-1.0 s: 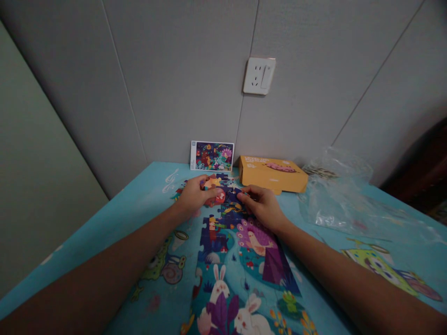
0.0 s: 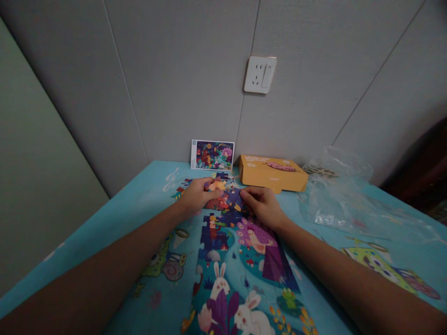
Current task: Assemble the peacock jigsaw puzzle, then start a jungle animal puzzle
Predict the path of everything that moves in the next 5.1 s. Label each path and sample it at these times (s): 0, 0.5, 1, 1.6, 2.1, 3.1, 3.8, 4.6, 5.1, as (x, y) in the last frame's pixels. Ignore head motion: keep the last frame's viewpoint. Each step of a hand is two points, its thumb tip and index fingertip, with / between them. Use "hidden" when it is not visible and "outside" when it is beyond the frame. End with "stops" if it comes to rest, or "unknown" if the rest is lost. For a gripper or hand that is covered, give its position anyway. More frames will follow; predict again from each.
stack of jigsaw pieces: (223, 196) (222, 196) (222, 189) (224, 197) (233, 198) (256, 194) hidden hidden hidden
left hand: (226, 193)/(220, 189) (226, 194)/(221, 188) (227, 194)/(223, 190) (230, 191)/(225, 191) (233, 194)/(223, 206) (210, 190)/(210, 182) (223, 205)/(229, 198) (224, 198)/(227, 188) (227, 191)/(227, 190)
right hand: (240, 192)/(241, 204) (246, 186)/(244, 193) (248, 186)/(249, 193) (229, 205)/(235, 208) (231, 202)/(234, 198) (262, 188)/(258, 189) (240, 197)/(239, 192) (243, 191)/(239, 177) (237, 195)/(238, 202)

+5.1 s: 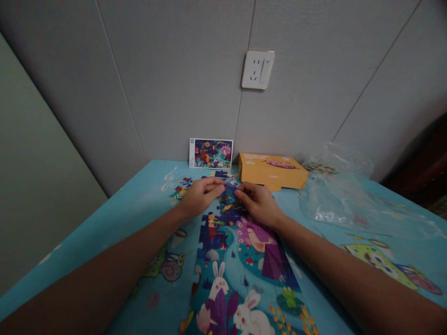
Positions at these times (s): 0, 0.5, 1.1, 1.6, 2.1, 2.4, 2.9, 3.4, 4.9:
dark blue jigsaw piece: (230, 191) (223, 203) (220, 205) (221, 206) (219, 202) (220, 206) hidden hidden (231, 211)
left hand: (225, 190)/(226, 188) (221, 199)/(222, 199) (215, 200)/(212, 202) (216, 203)/(211, 201) (220, 193)/(217, 196) (223, 196)/(221, 197) (220, 212)/(212, 207) (219, 218)/(217, 205) (195, 184)/(192, 179)
right hand: (235, 193)/(237, 201) (226, 207)/(231, 212) (229, 203)/(229, 210) (229, 204)/(229, 209) (227, 201)/(224, 196) (223, 206)/(231, 211) (222, 216)/(221, 197) (225, 208)/(230, 210) (260, 183)/(270, 189)

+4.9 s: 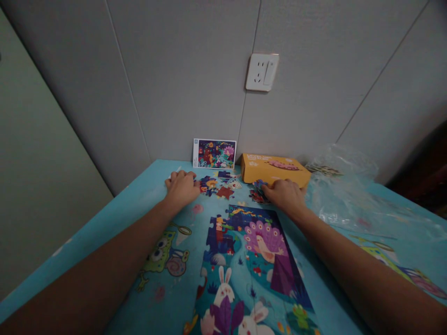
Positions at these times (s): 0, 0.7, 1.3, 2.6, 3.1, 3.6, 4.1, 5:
left hand: (199, 183)/(195, 178) (215, 189)/(213, 172) (226, 196)/(227, 176) (199, 179)/(202, 170) (211, 190)/(199, 183) (222, 191)/(226, 181) (210, 184)/(199, 182) (208, 179)/(212, 175)
right hand: (263, 183)/(273, 189) (245, 189)/(248, 178) (245, 188)/(252, 175) (266, 182)/(265, 179) (264, 183)/(262, 182) (237, 195)/(234, 188) (264, 180)/(265, 186) (249, 185)/(247, 176)

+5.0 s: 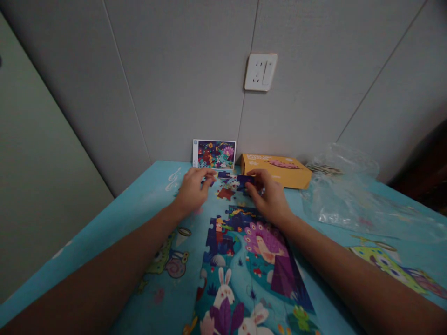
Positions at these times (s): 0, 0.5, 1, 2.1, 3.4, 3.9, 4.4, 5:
left hand: (207, 181)/(212, 176) (188, 176)/(182, 182) (175, 177)/(183, 169) (186, 183)/(185, 183) (181, 176)/(190, 172) (191, 173)/(191, 161) (185, 173)/(185, 175) (185, 168)/(179, 177)
right hand: (249, 185)/(247, 177) (260, 185)/(260, 184) (259, 185)/(260, 185) (220, 232)/(222, 218) (242, 200)/(240, 203) (242, 200)/(239, 203) (243, 198)/(241, 201) (247, 192)/(246, 194)

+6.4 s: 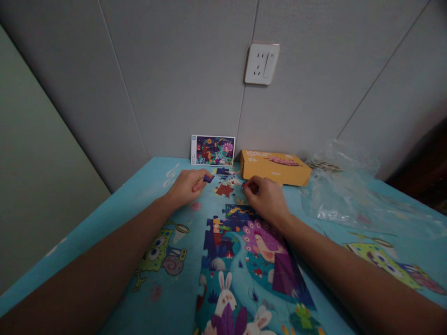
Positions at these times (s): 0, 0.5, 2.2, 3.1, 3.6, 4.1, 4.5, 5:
left hand: (205, 183)/(211, 181) (225, 205)/(230, 197) (212, 186)/(206, 175) (214, 181)/(213, 183) (213, 182)/(212, 183) (208, 180)/(208, 182) (206, 180)/(205, 184) (199, 181)/(198, 187)
right hand: (248, 188)/(246, 190) (237, 198)/(230, 191) unknown

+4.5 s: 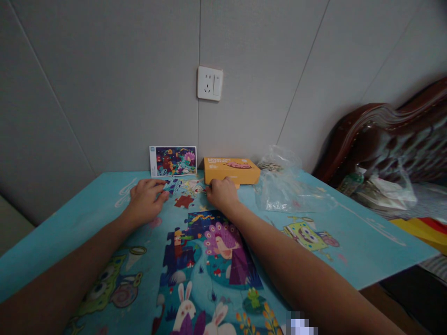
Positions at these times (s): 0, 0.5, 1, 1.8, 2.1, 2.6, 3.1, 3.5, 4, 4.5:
stack of jigsaw pieces: (219, 194) (219, 194) (211, 192) (208, 189) (205, 188) (202, 188) (205, 176) (195, 179) (182, 193) (178, 196)
left hand: (167, 193)/(167, 197) (159, 194)/(159, 201) (162, 193)/(158, 198) (161, 193)/(159, 196) (163, 195)/(161, 198) (174, 196)/(172, 201) (187, 199)/(185, 191) (197, 205)/(195, 203) (180, 181)/(186, 186) (188, 189)/(187, 192)
right hand: (208, 188)/(212, 189) (213, 183)/(225, 186) (205, 192)/(220, 190) (205, 193)/(215, 189) (203, 193)/(210, 189) (201, 192)/(207, 187) (202, 180)/(208, 181) (194, 180)/(195, 186) (185, 187)/(186, 194) (191, 182)/(196, 185)

